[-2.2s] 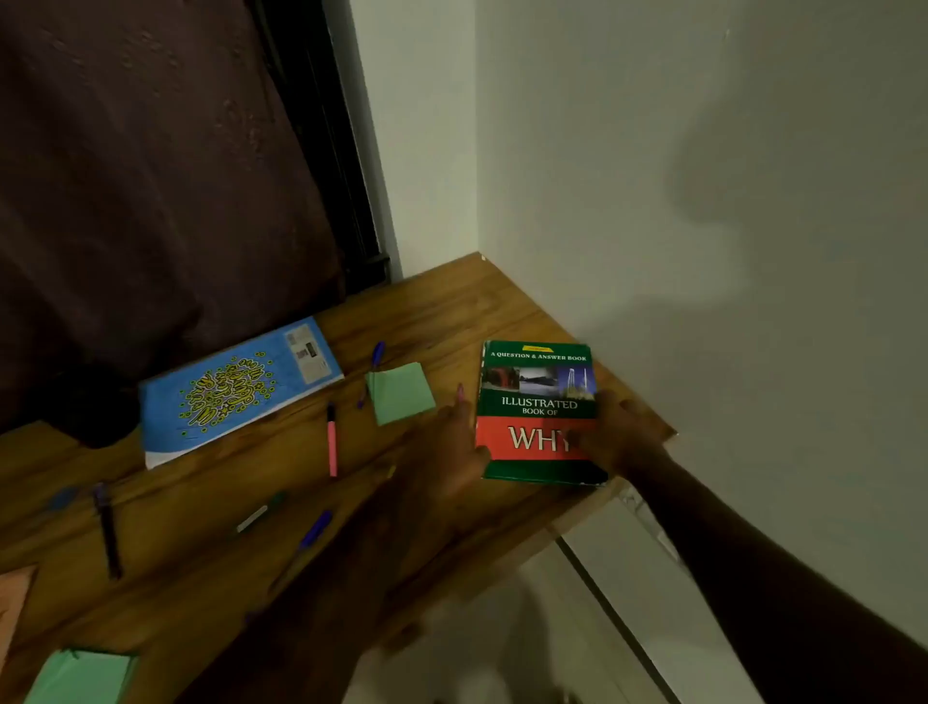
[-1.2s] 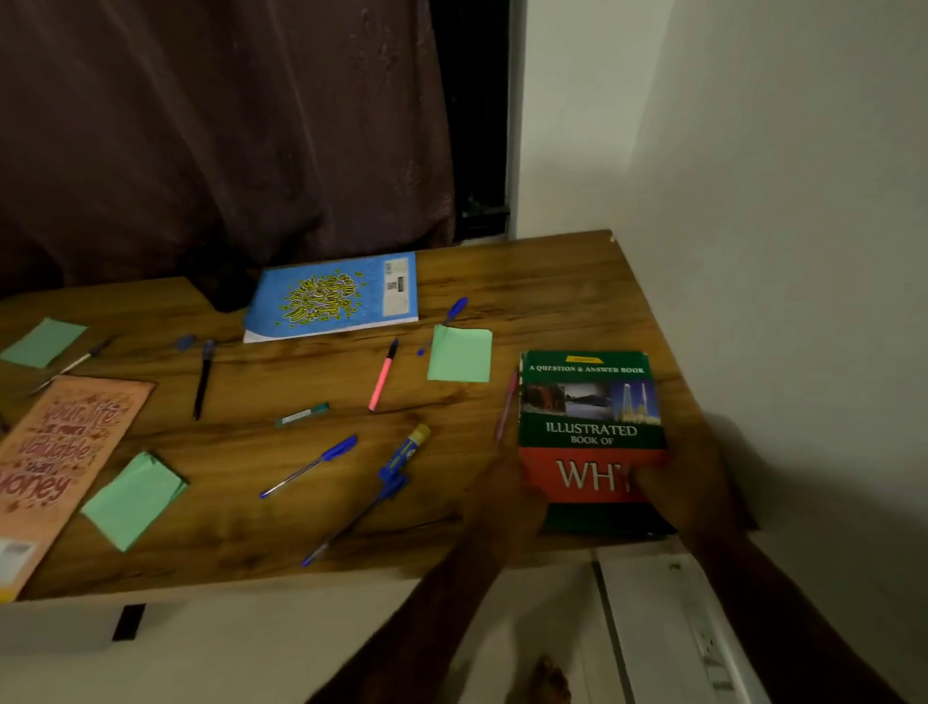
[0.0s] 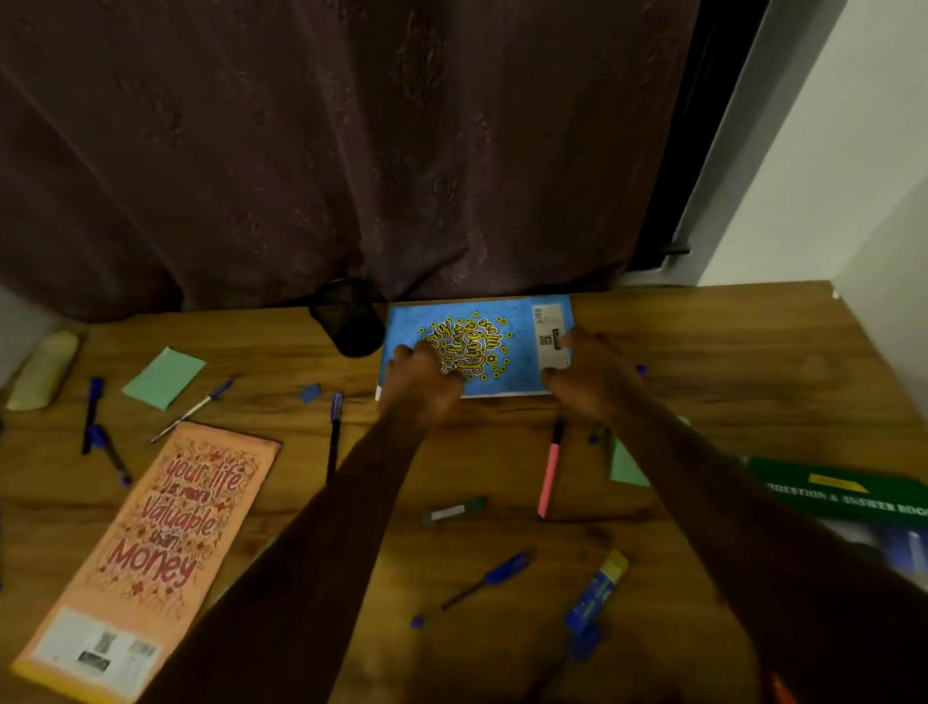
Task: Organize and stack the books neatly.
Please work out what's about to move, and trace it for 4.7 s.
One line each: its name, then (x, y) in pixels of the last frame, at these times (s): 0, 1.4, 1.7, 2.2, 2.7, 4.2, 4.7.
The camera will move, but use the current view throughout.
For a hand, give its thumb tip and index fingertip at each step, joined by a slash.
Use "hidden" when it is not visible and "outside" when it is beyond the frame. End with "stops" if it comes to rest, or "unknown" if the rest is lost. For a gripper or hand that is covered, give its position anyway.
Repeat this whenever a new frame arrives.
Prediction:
blue notebook: (478, 347) (518, 355) (666, 407) (920, 604) (897, 626) hidden hidden
orange notebook with car cover: (157, 552) (157, 552) (157, 552) (157, 552) (157, 552) (157, 552) (179, 552)
left hand: (457, 376)/(432, 358) (417, 356)/(417, 337) (547, 367)/(534, 369) (860, 553)/(830, 520) (828, 644)/(808, 577) (208, 593)/(208, 568) (119, 624)/(67, 579)
right hand: (544, 373)/(564, 340) (584, 398)/(589, 345) (741, 511)/(757, 450) outside outside (244, 629)/(235, 583) (176, 574)/(180, 561)

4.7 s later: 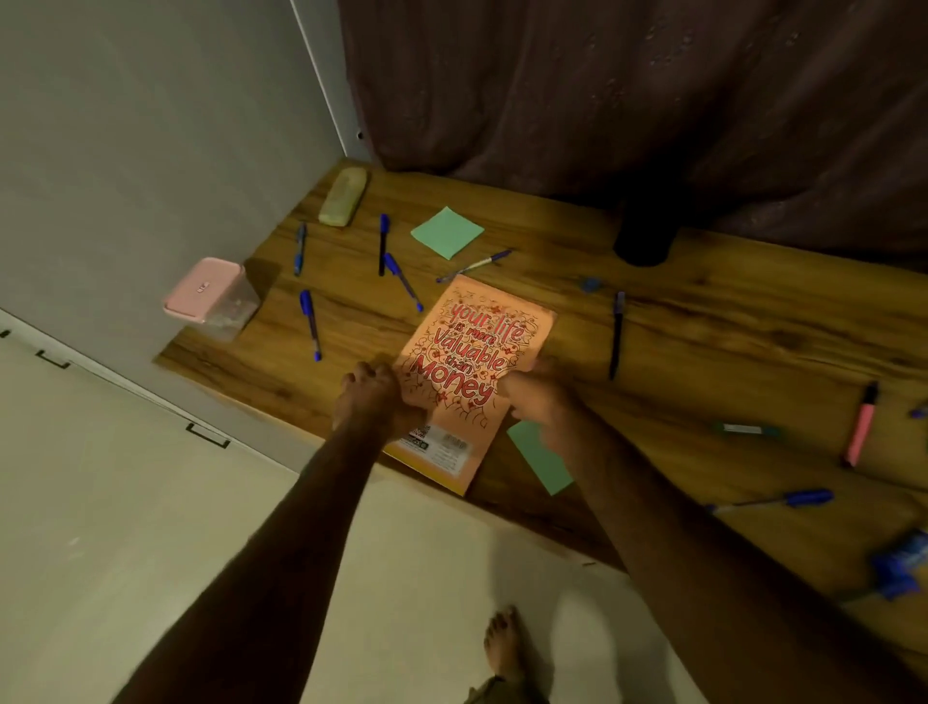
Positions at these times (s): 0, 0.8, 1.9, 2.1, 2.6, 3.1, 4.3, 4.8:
orange notebook with car cover: (465, 377) (475, 368) outside outside outside outside outside outside
left hand: (430, 413)/(386, 364) (448, 367)/(425, 377) outside outside outside outside outside outside
right hand: (500, 389)/(497, 380) (493, 384)/(493, 369) outside outside outside outside outside outside

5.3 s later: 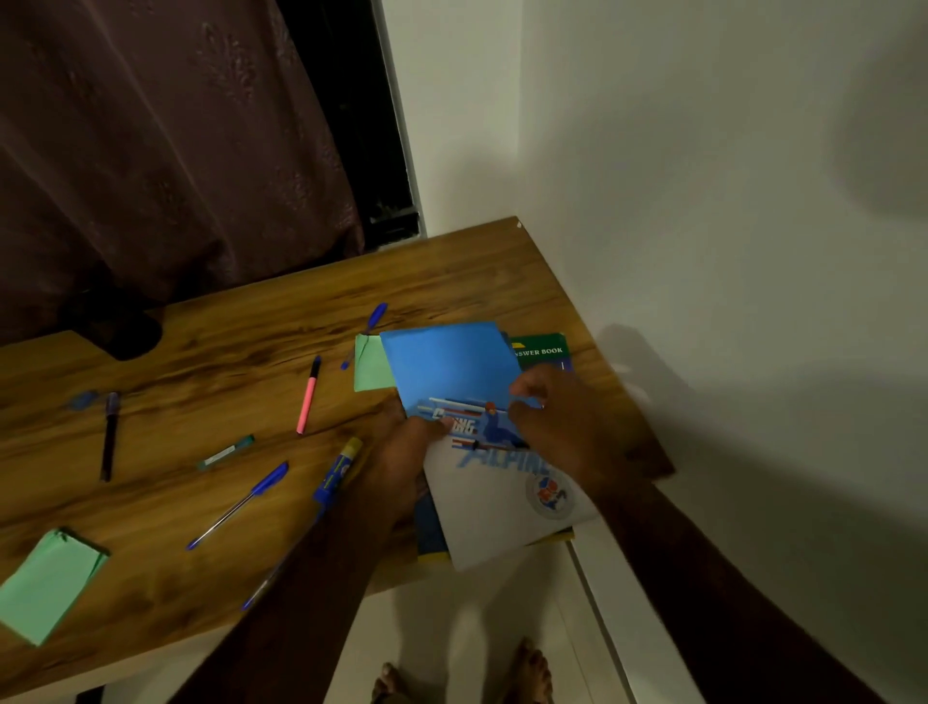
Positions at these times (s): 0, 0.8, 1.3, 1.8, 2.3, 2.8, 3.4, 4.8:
green and red WHY book: (544, 356) hidden hidden (573, 405) (567, 416) (564, 386) (585, 303) (515, 424)
blue notebook: (486, 435) (503, 428) (507, 427) (496, 438) (492, 444) (478, 429) (470, 419) (520, 521)
orange notebook with car cover: (431, 530) (490, 564) (506, 557) (486, 572) (491, 570) (491, 555) (463, 550) (523, 539)
left hand: (454, 424)/(449, 411) (463, 401)/(457, 395) (469, 404)/(456, 396) (451, 415)/(442, 411) (447, 418)/(441, 414) (440, 414)/(429, 399) (427, 398)/(417, 388) (460, 425)/(456, 394)
right hand: (510, 402)/(511, 394) (550, 392)/(548, 395) (542, 422)/(546, 411) (574, 431)/(574, 434) (578, 443)/(584, 441) (577, 392)/(581, 372) (653, 293)/(652, 264) (571, 425)/(575, 411)

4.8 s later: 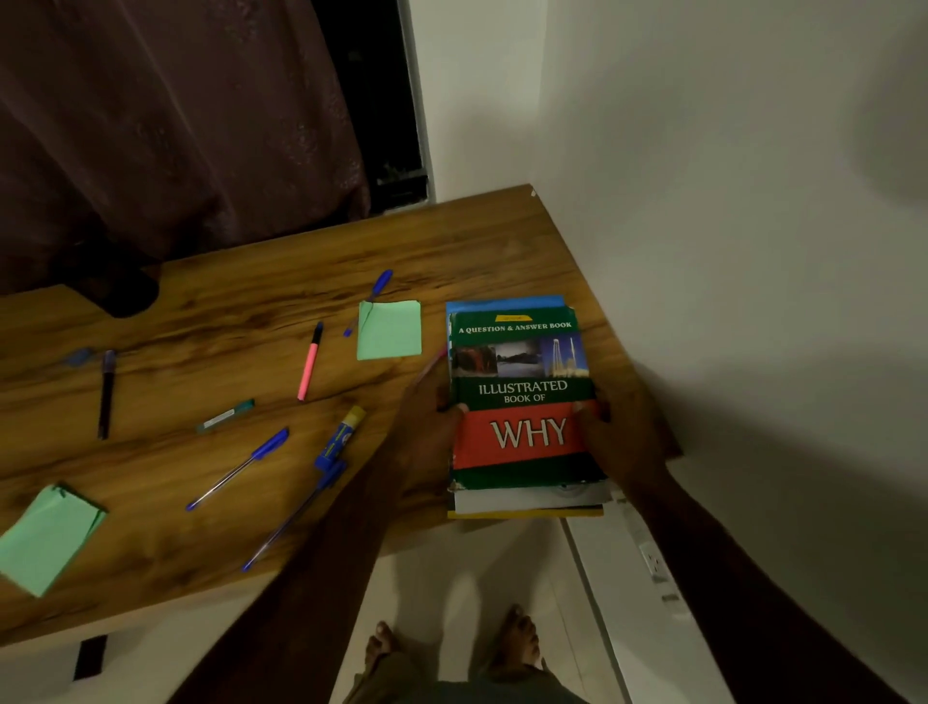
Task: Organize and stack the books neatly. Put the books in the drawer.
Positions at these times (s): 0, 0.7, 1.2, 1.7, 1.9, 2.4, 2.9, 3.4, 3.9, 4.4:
wooden desk drawer: hidden (377, 562) (389, 553) (396, 549) (388, 558) (410, 610) (425, 680) (426, 688) outside outside
left hand: (466, 398)/(462, 366) (439, 568)/(456, 585) (413, 557)/(404, 551) (416, 555)/(406, 535) (418, 572)/(408, 544) (439, 678)/(424, 657) outside outside outside outside
right hand: (579, 403)/(583, 389) (590, 508)/(574, 507) (549, 498)/(532, 499) (551, 495)/(528, 497) (563, 507)/(533, 500) (590, 600)/(561, 600) outside outside outside outside

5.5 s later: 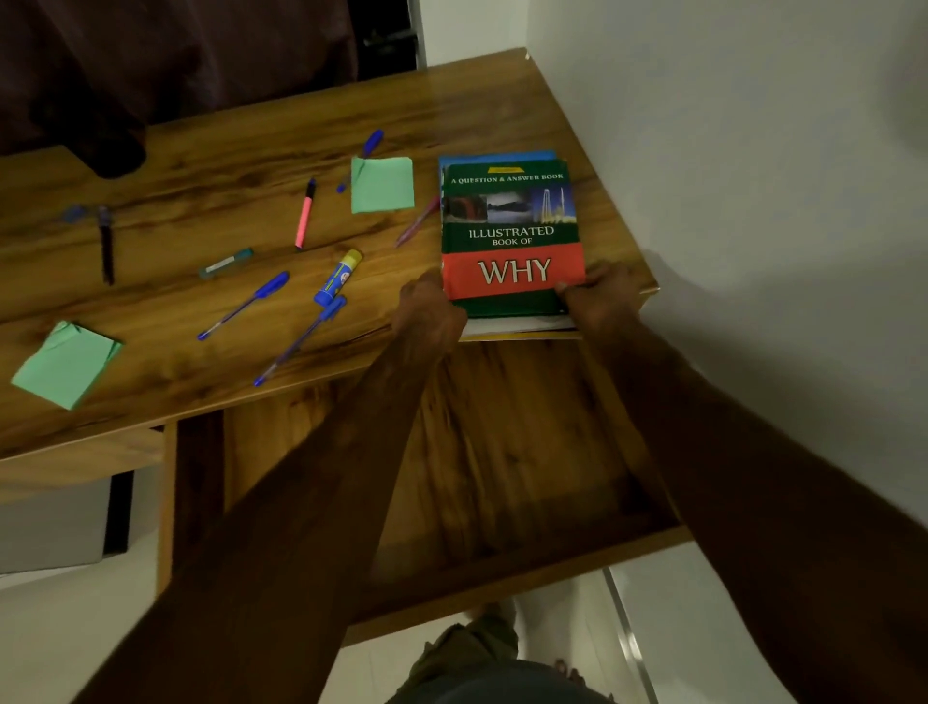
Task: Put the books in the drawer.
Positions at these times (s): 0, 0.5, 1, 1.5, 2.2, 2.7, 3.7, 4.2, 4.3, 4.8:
green and red WHY book: (512, 240) (518, 276) (534, 337) (550, 422) (518, 392) (523, 410) (523, 346) stops
blue notebook: (515, 324) (523, 369) (560, 458) (613, 616) (556, 508) (546, 526) (494, 365) (494, 365) hidden hidden
orange notebook with car cover: (518, 337) (520, 382) (554, 470) (603, 617) (555, 515) hidden hidden hidden hidden hidden
wooden desk drawer: (435, 486) (435, 486) (435, 486) (435, 486) (435, 486) (435, 486) (432, 517) (423, 492) (419, 481) (412, 430)
left hand: (459, 310)/(449, 283) (469, 314)/(457, 308) (507, 363)/(503, 376) (541, 501)/(532, 482) (500, 431)/(494, 442) (516, 434)/(490, 438) (457, 642)/(440, 597) (397, 612)/(397, 595) (392, 588)/(395, 567) (375, 474)/(380, 466)
right hand: (554, 281)/(581, 276) (556, 320)/(558, 316) (596, 390)/(590, 374) (653, 532)/(639, 507) (568, 430)/(573, 418) (553, 482)/(559, 436) (549, 641)/(529, 588) (529, 586)/(514, 561) (526, 563)/(512, 539) (499, 442)/(485, 431)

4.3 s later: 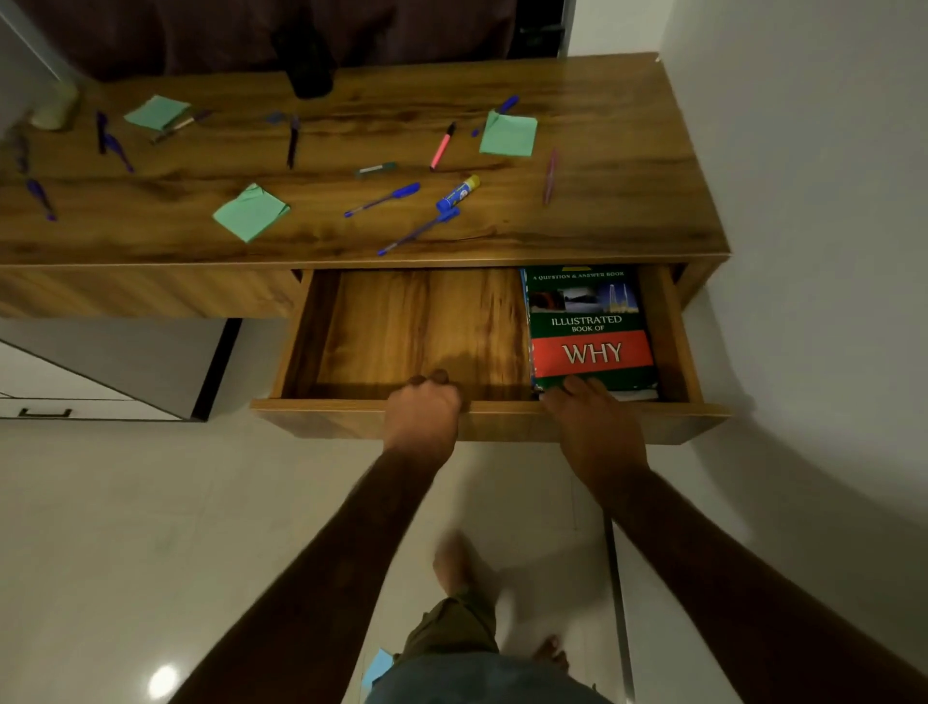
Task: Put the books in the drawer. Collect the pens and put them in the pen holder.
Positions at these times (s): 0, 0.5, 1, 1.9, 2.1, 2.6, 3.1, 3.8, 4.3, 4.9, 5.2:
wooden desk drawer: (486, 351) (486, 317) (489, 301) (505, 282) (505, 283) (494, 288) (494, 288) hidden hidden hidden hidden
blue capped ballpoint pen: (419, 231) (419, 231) (419, 231) (419, 231) (419, 231) (419, 231) (444, 212) (408, 173) (423, 133) (395, 182) (408, 196)
blue capped ballpoint pen: (383, 200) (383, 200) (383, 200) (383, 200) (383, 200) (383, 200) (383, 200) hidden hidden (400, 192) (399, 196)
translucent red pen: (550, 179) (550, 179) (550, 179) (550, 179) (550, 179) (550, 179) (550, 169) (563, 181) (438, 190) hidden hidden
left hand: (449, 410)/(454, 400) (454, 332)/(459, 330) (457, 291)/(461, 293) (460, 291)/(471, 246) (459, 282)/(469, 249) (467, 280)/(476, 238) (438, 216)/(425, 196) (411, 168)/(412, 169) (441, 100)/(447, 134) (397, 184)/(387, 173) (398, 198)/(392, 187)
right hand: (558, 427)/(551, 407) (558, 334)/(549, 325) (559, 303)/(547, 292) (555, 267)/(538, 247) (546, 249)/(536, 243) (541, 268)/(529, 234) (508, 200)/(514, 191) (539, 168)/(557, 158) (431, 144)/(427, 129) (433, 131)/(429, 125) (432, 129)/(428, 125)

